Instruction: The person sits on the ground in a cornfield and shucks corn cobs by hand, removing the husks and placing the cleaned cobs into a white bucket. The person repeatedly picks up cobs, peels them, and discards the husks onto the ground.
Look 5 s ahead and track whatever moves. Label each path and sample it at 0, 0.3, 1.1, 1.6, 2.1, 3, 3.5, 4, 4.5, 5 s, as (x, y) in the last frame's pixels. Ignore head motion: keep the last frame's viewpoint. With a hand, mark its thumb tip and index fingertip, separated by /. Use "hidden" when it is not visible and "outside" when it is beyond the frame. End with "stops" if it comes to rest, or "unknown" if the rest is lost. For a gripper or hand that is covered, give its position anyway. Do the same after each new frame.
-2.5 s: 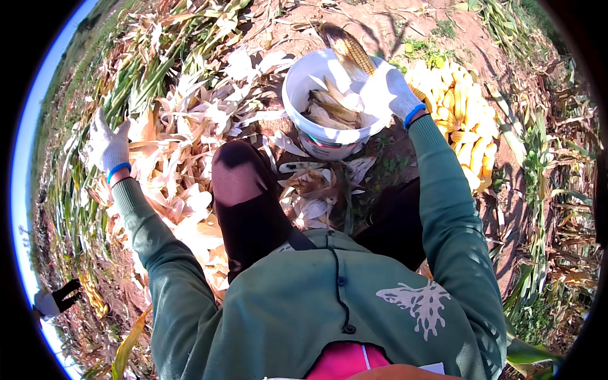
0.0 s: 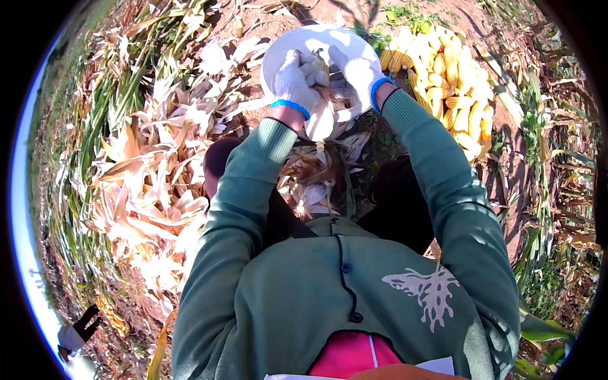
yellow corn cob with dark tip: (321, 100) (320, 100) (352, 31) (358, 24) (369, 26) (352, 20) (388, 39) (340, 68) (341, 55) (351, 51)
left hand: (292, 51)/(305, 60) (279, 41)/(290, 49) (275, 38)/(278, 54) (339, 75)/(316, 61) (348, 89)/(340, 83) (364, 94)/(356, 83) (318, 54)/(321, 58) (316, 38)/(327, 43) (307, 41)/(312, 41) (292, 35)/(300, 42)
right hand: (330, 52)/(335, 34) (331, 55)/(329, 60) (353, 31)/(343, 29) (349, 51)/(359, 50) (367, 45)/(369, 50) (351, 41)/(363, 46) (387, 31)/(375, 37) (331, 52)/(321, 43) (332, 45)/(327, 40) (359, 25)/(348, 30)

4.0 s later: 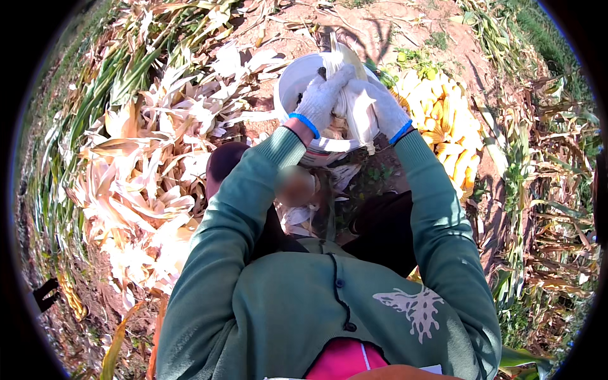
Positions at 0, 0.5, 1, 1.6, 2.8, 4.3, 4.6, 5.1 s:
yellow corn cob with dark tip: (358, 100) (362, 88) (372, 86) (393, 78) (355, 92) (384, 81) (379, 77) (423, 75)
left hand: (346, 67)/(352, 74) (335, 68)/(337, 68) (324, 58)/(329, 67) (372, 119)/(363, 114) (322, 57)/(327, 61) (373, 115)/(368, 110) (370, 132)/(371, 121) (371, 98)/(349, 101)
right hand: (355, 83)/(345, 72) (358, 78)/(353, 71) (385, 65)/(373, 66) (406, 64)/(391, 63) (351, 94)/(356, 72) (380, 80)/(380, 84) (379, 86)/(383, 82) (417, 91)/(418, 86)

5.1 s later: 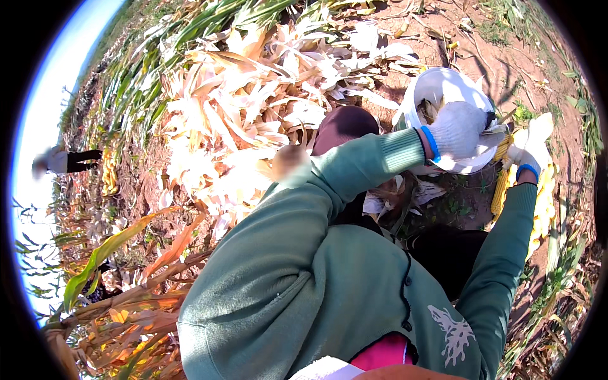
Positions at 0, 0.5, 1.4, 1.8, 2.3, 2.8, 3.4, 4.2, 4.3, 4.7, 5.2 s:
yellow corn cob with dark tip: (532, 138) (535, 148) (489, 144) (473, 141) (468, 143) (464, 148) (474, 139) (486, 153) (506, 157) (494, 156) (487, 149)
left hand: (495, 135)/(475, 128) (218, 91)/(196, 70) (266, 43)/(259, 29) (459, 108)/(474, 120) (460, 107)/(463, 124) (458, 98)/(475, 111) (472, 130)/(476, 130) (446, 106)/(455, 118) (448, 105)/(457, 120) (471, 174)/(463, 159) (465, 173)/(466, 158)
right hand: (522, 150)/(524, 146) (524, 171)/(527, 172) (486, 148)/(487, 145) (459, 154)/(477, 145) (453, 159)/(474, 156) (453, 163)/(454, 144) (458, 148)/(474, 145) (506, 138)/(502, 145) (511, 166)/(521, 163) (509, 133)/(509, 137) (506, 139)/(506, 140)

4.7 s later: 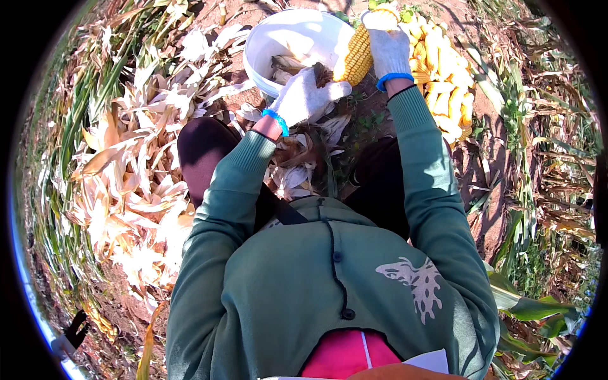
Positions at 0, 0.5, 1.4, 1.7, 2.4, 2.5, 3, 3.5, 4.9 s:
yellow corn cob with dark tip: (359, 54) (346, 53) (344, 59) (338, 61) (461, 60) (475, 97) (461, 177) (465, 172) (491, 97)
left hand: (344, 87)/(330, 79) (341, 89)/(333, 76) (361, 107)/(350, 100) (352, 116)/(353, 110) (275, 49)/(267, 53) (230, 30)/(221, 37) (114, 207)/(110, 206) (111, 253)/(103, 256) (150, 211)/(147, 204)
right hand: (358, 24)/(362, 27) (357, 30)/(359, 32) (349, 54)/(346, 48) (356, 65)/(353, 60) (485, 52)/(476, 50) (502, 85)/(493, 81) (471, 171)/(464, 169) (473, 167)/(468, 164) (500, 99)/(495, 101)

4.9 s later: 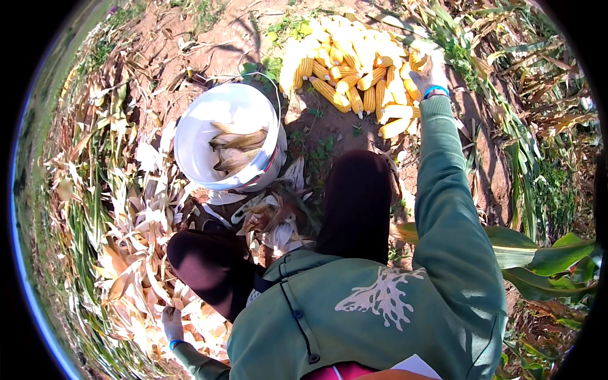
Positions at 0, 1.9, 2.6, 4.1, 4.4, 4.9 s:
corn ear in pale husk: hidden hidden hidden (247, 172) (244, 177) (245, 135)
left hand: (177, 311)/(173, 307) (142, 365)/(139, 327) (117, 352)/(110, 329) (103, 155)/(122, 137) (104, 151)/(122, 137) (104, 148)/(123, 131)
right hand: (427, 56)/(425, 60) (169, 302)/(158, 294) (136, 215)/(139, 205) (229, 157)/(224, 149) (244, 183)/(232, 181) (234, 123)/(232, 107)

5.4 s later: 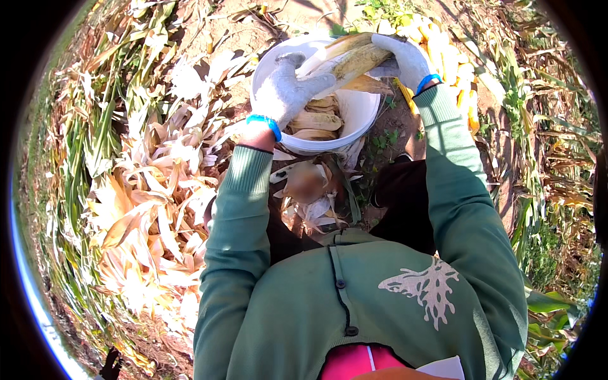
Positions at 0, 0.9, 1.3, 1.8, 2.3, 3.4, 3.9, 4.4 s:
corn ear in pale husk: (359, 63) (364, 112) (353, 127) (392, 100) (389, 120) (333, 149) (321, 155) (307, 156)
dry corn husk strip: hidden (335, 116) (321, 131) (221, 120) hidden hidden hidden hidden
left hand: (329, 81)/(298, 58) (334, 129)/(343, 123) (324, 137)/(335, 129) (224, 101)/(244, 100) (125, 267)/(117, 277) (322, 131)/(330, 120) (284, 131)/(300, 121) (271, 137)/(276, 132)
right hand: (378, 38)/(370, 41) (374, 117)/(360, 114) (354, 149)/(342, 135) (382, 105)/(364, 104) (396, 115)/(380, 109) (335, 179)/(344, 142) (328, 190)/(336, 160) (318, 187)/(320, 157)

